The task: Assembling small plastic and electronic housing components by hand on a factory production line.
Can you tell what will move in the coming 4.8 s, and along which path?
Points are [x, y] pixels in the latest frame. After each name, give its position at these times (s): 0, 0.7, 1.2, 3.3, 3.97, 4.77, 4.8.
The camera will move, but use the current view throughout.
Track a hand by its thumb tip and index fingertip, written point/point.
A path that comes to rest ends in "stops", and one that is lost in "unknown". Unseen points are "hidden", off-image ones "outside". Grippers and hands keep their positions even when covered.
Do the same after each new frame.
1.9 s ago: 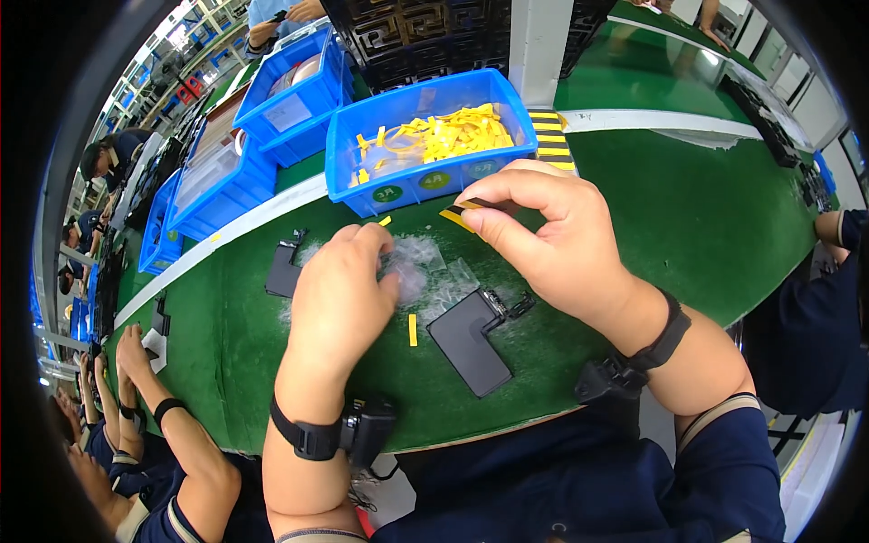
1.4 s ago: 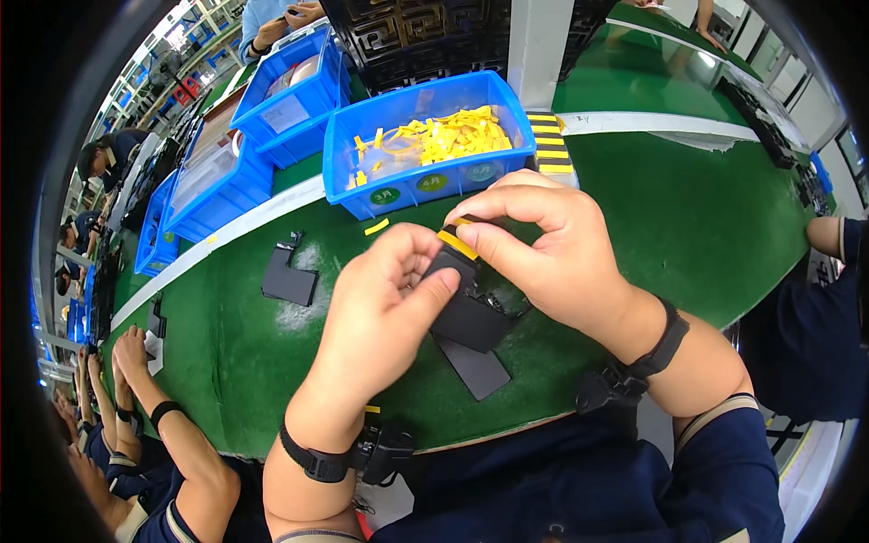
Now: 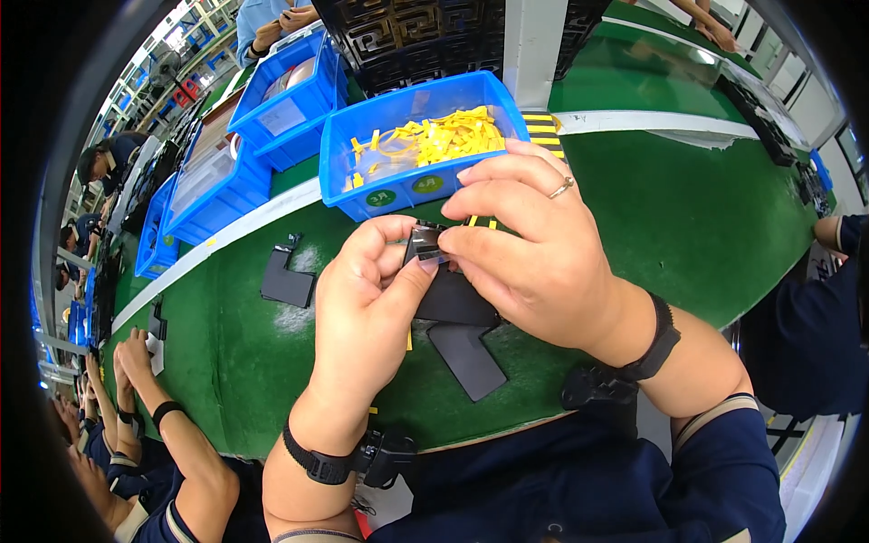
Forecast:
black L-shaped battery: [443, 285] [449, 298] [447, 281] [440, 278] [367, 262] [275, 283] [275, 283]
short sheet of yellow-black adhesive strips: [434, 246] [458, 204] [443, 247] hidden [466, 212] [444, 231] [449, 222]
left hand: [430, 255]/[427, 228] [436, 271]/[432, 243] [436, 262]/[417, 213] [424, 255]/[418, 217] [348, 232]/[348, 205] [400, 263]/[402, 234] [393, 269]/[393, 244]
right hand: [470, 242]/[464, 228] [490, 214]/[488, 209] [460, 248]/[468, 233] [475, 196]/[463, 182] [478, 202]/[455, 182] [461, 232]/[456, 221] [461, 229]/[456, 216]

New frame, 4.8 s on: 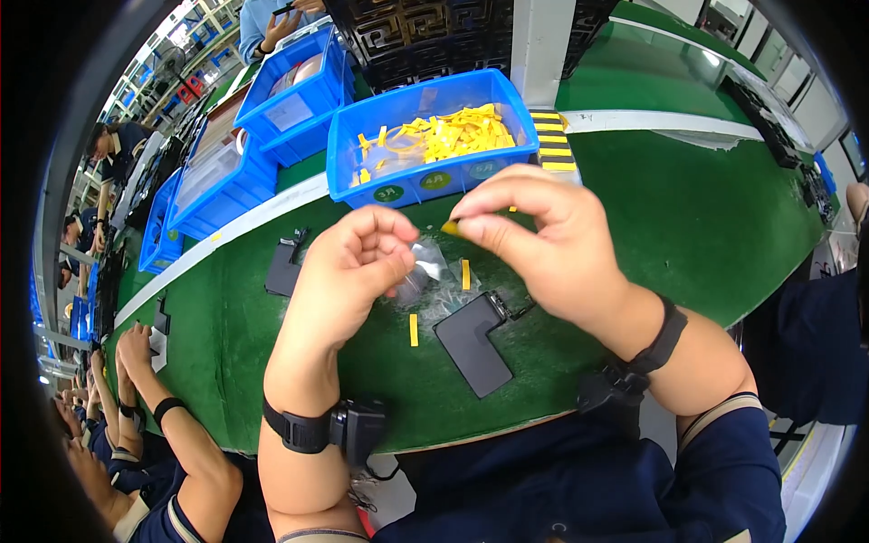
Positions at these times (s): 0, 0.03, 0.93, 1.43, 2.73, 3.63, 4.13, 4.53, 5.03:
black L-shaped battery: [472, 341] [472, 341] [461, 292] [467, 290] [459, 270] [452, 269] [456, 271] [455, 271] [292, 261]
left hand: [409, 257]/[412, 229] [401, 264]/[402, 239] [449, 264]/[445, 251] [453, 264]/[458, 235] [441, 255]/[429, 218] [447, 254]/[432, 213] [439, 256]/[432, 212] [438, 250]/[432, 211] [276, 231]/[278, 209]
right hand: [470, 228]/[466, 216] [471, 224]/[466, 212] [469, 228]/[467, 213] [479, 224]/[475, 215] [474, 236]/[478, 226] [478, 230]/[481, 228] [488, 187]/[477, 175] [480, 188]/[469, 186] [478, 218]/[453, 191]

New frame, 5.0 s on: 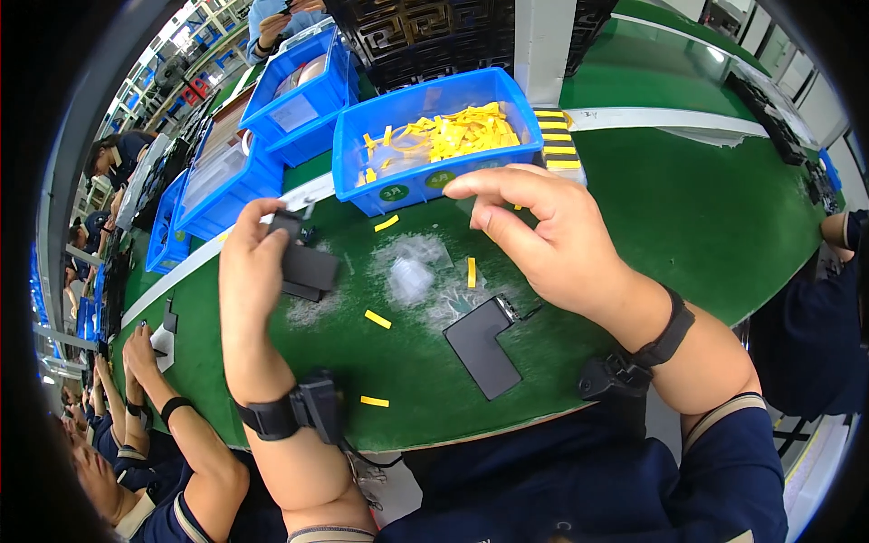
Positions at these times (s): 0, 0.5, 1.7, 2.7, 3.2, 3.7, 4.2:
stack of black L-shaped batteries: hidden hidden hidden hidden [813, 187] [810, 182] [767, 192]
left hand: [283, 231]/[284, 209] [413, 264]/[416, 251] [369, 323]/[364, 314] [365, 170]/[364, 164] [344, 194]/[345, 174] [404, 162]/[396, 144] [572, 314]/[586, 285]
right hand: [484, 216]/[459, 189] [465, 269]/[431, 181] [467, 281]/[451, 263] [665, 136]/[661, 121] [792, 184]/[794, 185] [813, 193]/[815, 195] [758, 218]/[762, 182]

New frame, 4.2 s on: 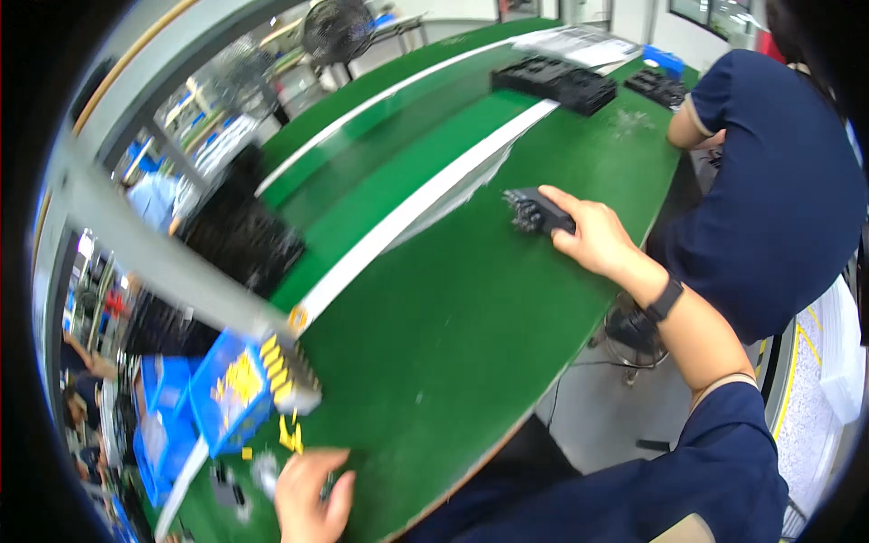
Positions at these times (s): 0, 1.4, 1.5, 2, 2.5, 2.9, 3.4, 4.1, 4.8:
black L-shaped battery: hidden [318, 509] [319, 509] [330, 505] [308, 508] [308, 508] [308, 508] [281, 490] [279, 490]
stack of black L-shaped batteries: [540, 212] hidden hidden hidden [309, 514] stops
long sheet of yellow-black adhesive strips: [277, 367] [277, 367] [277, 367] [299, 341] [235, 394] [242, 435] [247, 424] [247, 463] [265, 476]
left hand: [345, 479]/[340, 461] [315, 509]/[318, 474] [315, 508]/[321, 481] [356, 524]/[300, 468] [269, 468]/[254, 447] [254, 467]/[243, 452] [289, 480]/[264, 458] [270, 476]/[266, 460] [268, 476]/[263, 458]
right hand: [560, 233]/[547, 189] [328, 429]/[321, 422] [324, 410]/[318, 403] [308, 332]/[329, 326] [244, 385]/[253, 384] [252, 449]/[256, 439] [253, 437]/[251, 424] [263, 451]/[251, 450] [271, 465]/[248, 461]

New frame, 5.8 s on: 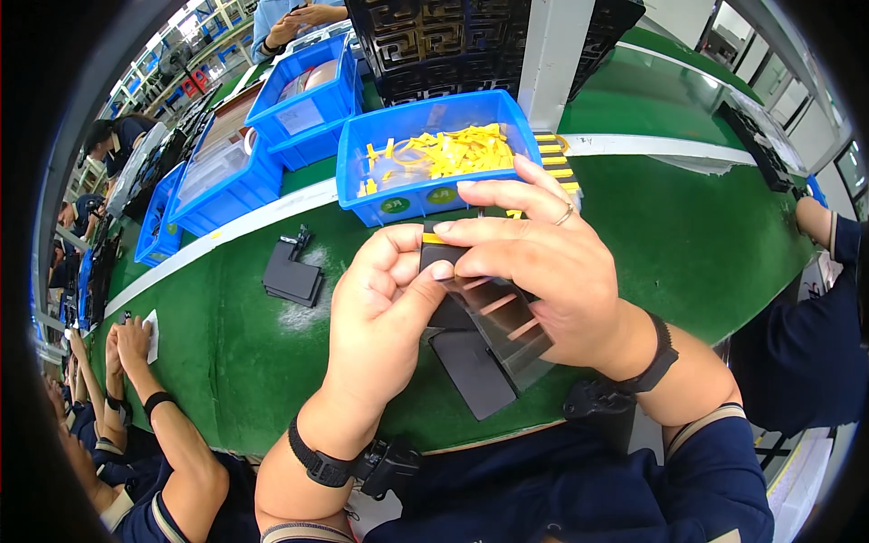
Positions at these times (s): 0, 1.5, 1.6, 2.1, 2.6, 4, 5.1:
black L-shaped battery: [449, 289] [438, 272] [443, 268] [445, 272] [448, 276] hidden [308, 274]
long sheet of yellow-black adhesive strips: [502, 319] [524, 308] [526, 292] [510, 238] [523, 212] [496, 166] [501, 194]
right hand: [482, 283]/[474, 265] [483, 271]/[486, 256] [479, 259]/[483, 245] [486, 257]/[489, 227] [492, 219]/[505, 206] [486, 214]/[476, 206] [481, 229]/[506, 126]

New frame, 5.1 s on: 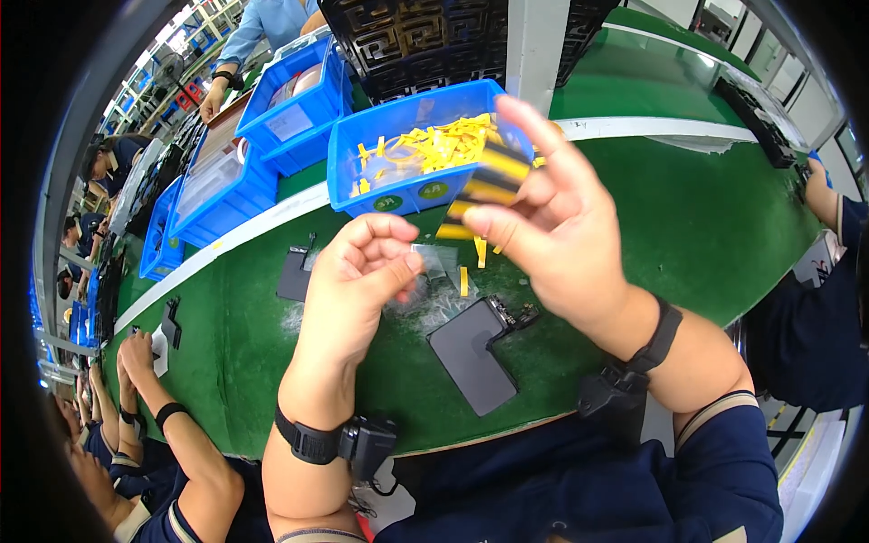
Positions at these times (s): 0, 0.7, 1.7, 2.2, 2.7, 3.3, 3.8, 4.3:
black L-shaped battery: [471, 353] [469, 329] [469, 308] [464, 301] [455, 287] [452, 278] [453, 282] [459, 284]
long sheet of yellow-black adhesive strips: [489, 185] [475, 226] [481, 234] [495, 220] [470, 261] [490, 226] [505, 184] [497, 142]
left hand: [416, 260]/[409, 233] [477, 306]/[457, 265] [455, 281]/[446, 244] [448, 275]/[443, 241] [447, 272]/[425, 219] [443, 266]/[431, 223] [433, 259]/[426, 226] [442, 265]/[437, 231]
right hand: [470, 222]/[489, 115] [476, 225]/[466, 208] [472, 247]/[470, 228] [499, 222]/[489, 210] [473, 256]/[470, 247] [477, 239]/[478, 225] [490, 194]/[483, 182] [485, 204]/[467, 176]

